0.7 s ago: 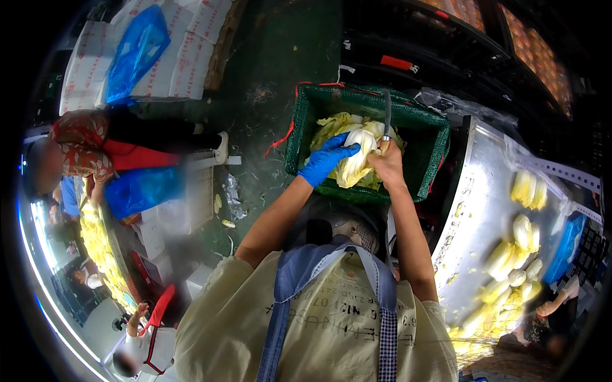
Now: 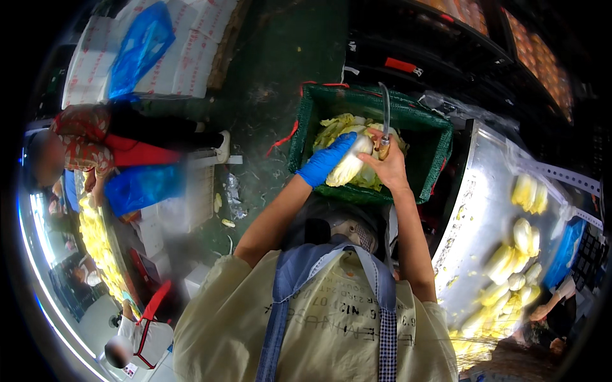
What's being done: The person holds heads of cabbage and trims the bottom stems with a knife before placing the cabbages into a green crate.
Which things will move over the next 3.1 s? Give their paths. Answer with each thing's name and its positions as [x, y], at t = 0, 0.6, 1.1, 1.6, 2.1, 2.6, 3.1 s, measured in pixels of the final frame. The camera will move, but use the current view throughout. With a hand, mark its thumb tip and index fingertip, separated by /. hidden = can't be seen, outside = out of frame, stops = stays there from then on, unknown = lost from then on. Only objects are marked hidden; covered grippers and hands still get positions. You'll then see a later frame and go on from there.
curved knife with wooden handle: [386, 119] [397, 122] [389, 122] [396, 125] [375, 133] [382, 132] [383, 132]
left hand: [349, 140]/[356, 136] [339, 139]/[352, 141] [350, 144]/[354, 141] [334, 135]/[352, 141] [343, 142]/[350, 134] stops
right hand: [364, 152]/[377, 136] [374, 144]/[376, 138] [363, 147]/[370, 144] [373, 144]/[380, 151] [350, 162]/[360, 153] [355, 159]/[364, 151] [357, 160]/[366, 151]

